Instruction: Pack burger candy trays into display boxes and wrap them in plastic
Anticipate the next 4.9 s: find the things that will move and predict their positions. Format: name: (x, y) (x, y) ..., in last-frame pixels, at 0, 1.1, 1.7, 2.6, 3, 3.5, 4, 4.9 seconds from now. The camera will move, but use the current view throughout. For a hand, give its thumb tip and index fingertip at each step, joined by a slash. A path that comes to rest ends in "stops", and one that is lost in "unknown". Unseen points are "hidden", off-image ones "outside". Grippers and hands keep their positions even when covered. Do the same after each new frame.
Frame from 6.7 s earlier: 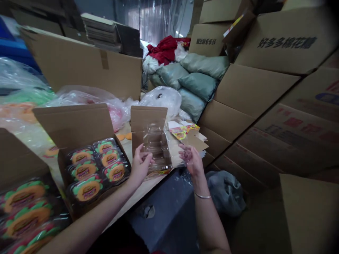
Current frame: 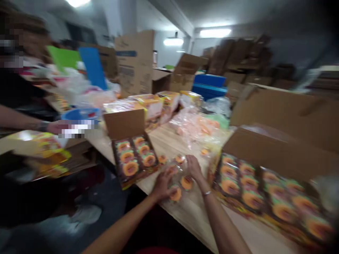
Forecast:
burger candy in clear pack: (175, 193) (178, 191) (180, 193) (181, 192) stops
left hand: (178, 189)/(178, 172) (175, 178)/(174, 166) (179, 189)/(173, 186) (182, 192)/(176, 188) stops

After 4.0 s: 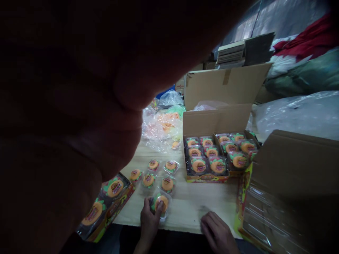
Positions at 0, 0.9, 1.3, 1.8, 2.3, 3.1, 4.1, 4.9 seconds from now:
burger candy in clear pack: (160, 205) (161, 204) (160, 205) (192, 217) (274, 181) (256, 185) (268, 188) (268, 188)
burger candy in clear pack: (167, 185) (167, 185) (167, 185) (167, 185) (167, 185) (171, 182) (290, 220) (309, 211)
burger candy in clear pack: (171, 167) (171, 167) (171, 167) (171, 167) (171, 167) (171, 167) hidden (172, 179)
left hand: (160, 201)/(155, 201) (160, 202)/(156, 202) (160, 202)/(155, 201) (186, 215)/(179, 209) outside/(258, 225) (184, 183)/(178, 175) unknown
right hand: (204, 225)/(201, 227) (203, 228)/(201, 228) (203, 224)/(202, 227) (197, 228)/(196, 206) (273, 186)/(272, 175) (258, 190)/(252, 172) (287, 222)/(284, 206) (316, 218)/(299, 195)

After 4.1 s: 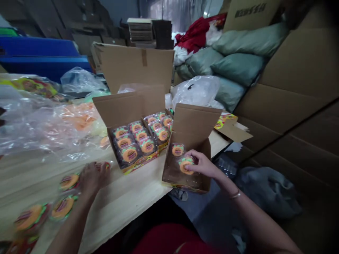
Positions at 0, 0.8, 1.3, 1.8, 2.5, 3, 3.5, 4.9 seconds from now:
burger candy in clear pack: (186, 165) (191, 156) (191, 149) (190, 152) (187, 150) stops
burger candy in clear pack: hidden (106, 186) (105, 191) (106, 203) (172, 162) (180, 160) (175, 163) (174, 164)
burger candy in clear pack: (63, 208) (63, 208) (63, 208) (63, 208) (63, 208) (89, 202) (88, 201) (171, 182)
right hand: (185, 168)/(184, 158) (193, 157)/(188, 148) (196, 153)/(193, 147) (190, 152)/(188, 148) (172, 179)/(170, 169) (187, 162)/(182, 156) (177, 169)/(171, 160) (169, 190)/(169, 170)

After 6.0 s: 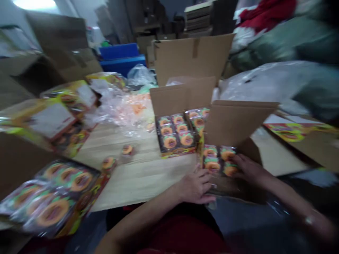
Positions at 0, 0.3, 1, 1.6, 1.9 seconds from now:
open cardboard display box: (233, 159) (226, 155) stops
burger candy in clear pack: (230, 169) (224, 168) (229, 165) (233, 162) (233, 162)
burger candy in clear pack: (127, 150) (123, 155) (219, 160) (214, 178) (213, 178)
burger candy in clear pack: (109, 164) (109, 164) (106, 161) (156, 163) (156, 163)
left hand: (207, 192)/(202, 185) (132, 150)/(127, 147) (126, 151)/(113, 152) (160, 166)/(150, 159) (161, 167)/(151, 158)
right hand: (230, 171)/(225, 161) (220, 170)/(217, 163) (220, 167)/(216, 154) (214, 183)/(208, 177) (212, 181)/(206, 172)

